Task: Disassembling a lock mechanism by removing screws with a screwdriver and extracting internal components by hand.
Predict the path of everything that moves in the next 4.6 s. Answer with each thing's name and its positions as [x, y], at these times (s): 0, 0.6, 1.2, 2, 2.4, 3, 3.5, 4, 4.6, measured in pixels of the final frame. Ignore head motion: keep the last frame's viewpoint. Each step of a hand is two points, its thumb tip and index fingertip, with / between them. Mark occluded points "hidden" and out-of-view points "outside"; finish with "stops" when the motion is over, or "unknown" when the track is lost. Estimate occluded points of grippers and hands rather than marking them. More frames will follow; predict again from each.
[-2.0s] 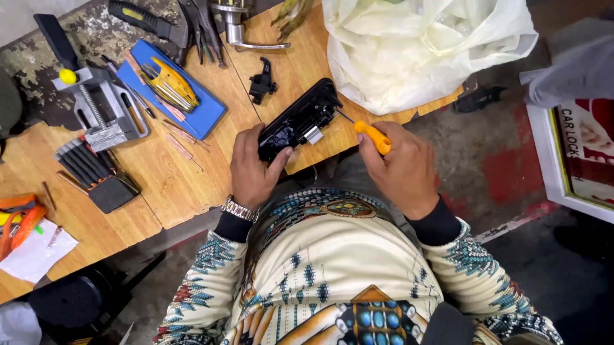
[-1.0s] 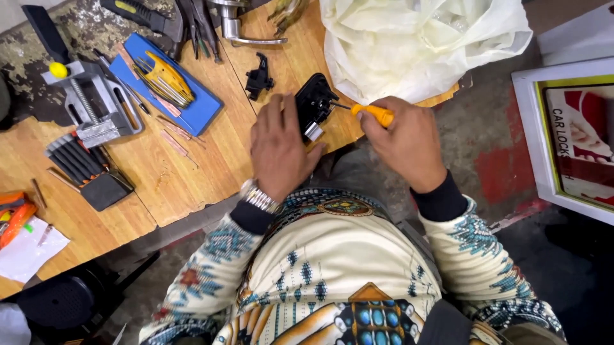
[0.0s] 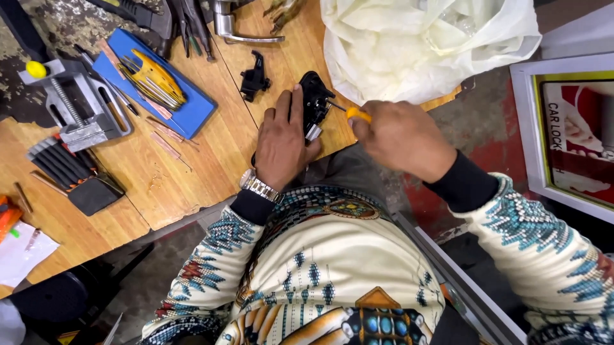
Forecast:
orange-handled screwdriver: [356, 113] [356, 112] [351, 102] [365, 105] [365, 106] [360, 113] [360, 122] [363, 125] [357, 129]
left hand: [316, 142]/[296, 86] [319, 141]/[296, 84] [317, 137]/[294, 85] [317, 142]/[302, 90] [310, 141]/[295, 90] [308, 143]/[296, 122] [333, 152]/[308, 132] [326, 143]/[299, 85] [326, 142]/[297, 88]
right hand: [356, 124]/[364, 118] [355, 121]/[364, 121] [355, 98]/[375, 116] [368, 103]/[406, 99] [368, 103]/[407, 105] [365, 113]/[367, 120] [367, 125]/[368, 129] [364, 123]/[366, 123] [357, 136]/[362, 133]

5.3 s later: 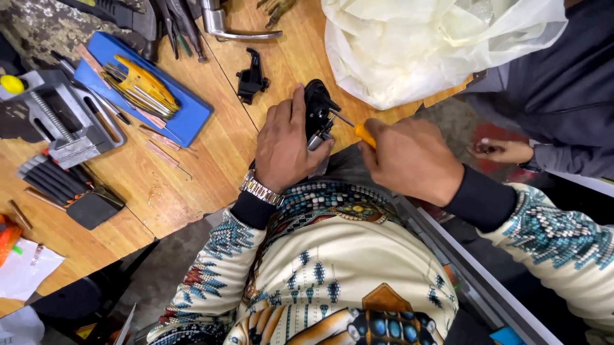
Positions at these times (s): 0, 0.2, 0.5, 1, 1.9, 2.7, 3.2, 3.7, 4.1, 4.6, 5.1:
orange-handled screwdriver: [362, 131] [357, 128] [360, 130] [361, 128] [362, 133] [361, 133] [362, 129] [371, 119] [361, 134] stops
left hand: [330, 143]/[298, 84] [329, 143]/[297, 85] [332, 143]/[312, 99] [334, 143]/[327, 107] stops
right hand: [364, 145]/[373, 138] [378, 146]/[370, 126] [364, 135]/[374, 138] [370, 141]/[360, 121] [362, 144]/[375, 132] [361, 150]/[371, 137] [367, 145]/[377, 137] [380, 130]/[374, 99] [362, 144]/[367, 131] [360, 138]/[367, 133] [363, 137]/[374, 136]

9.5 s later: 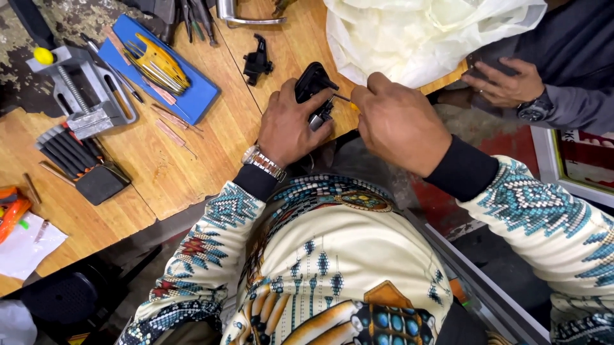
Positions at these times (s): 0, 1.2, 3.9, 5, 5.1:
orange-handled screwdriver: [355, 105] [345, 115] [332, 103] [343, 105] [337, 103]
right hand: [363, 111]/[364, 105] [350, 123]/[347, 105] [354, 125]/[333, 100] [351, 114]/[354, 103] [353, 110]/[340, 109]

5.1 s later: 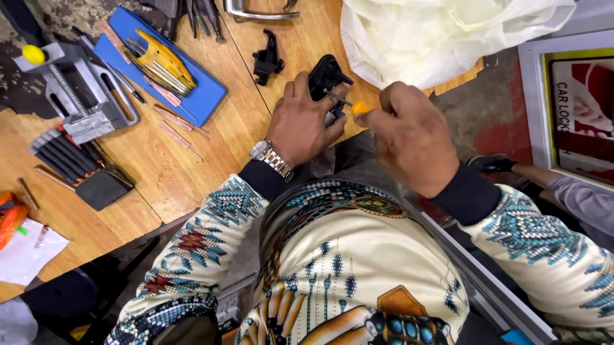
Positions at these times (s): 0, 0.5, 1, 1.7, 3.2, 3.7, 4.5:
right hand: [377, 118]/[364, 116] [379, 119]/[373, 113] [380, 101]/[386, 106] [367, 122]/[371, 102] [365, 112]/[385, 103] [366, 119]/[378, 94] [383, 119]/[368, 96]

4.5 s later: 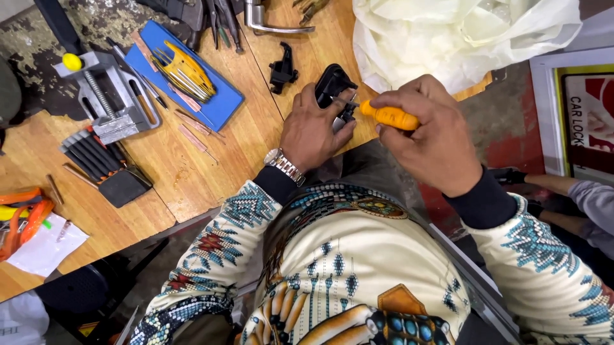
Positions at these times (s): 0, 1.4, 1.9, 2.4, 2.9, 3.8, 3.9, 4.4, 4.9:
orange-handled screwdriver: [374, 111] [373, 60] stops
left hand: [355, 124]/[351, 91] [349, 129]/[339, 107] [353, 127]/[337, 104] [352, 129]/[337, 102] [352, 126]/[344, 109] [352, 124]/[353, 88] [352, 124]/[354, 89] [354, 126]/[346, 103] [349, 127]/[341, 98]
right hand: [387, 127]/[373, 105] [335, 103]/[346, 103] [335, 97]/[349, 99] [337, 99]/[350, 102] [347, 87]/[353, 98] [368, 97]/[373, 80] [390, 81]/[395, 64] [332, 99]/[338, 93] [328, 98]/[343, 89]

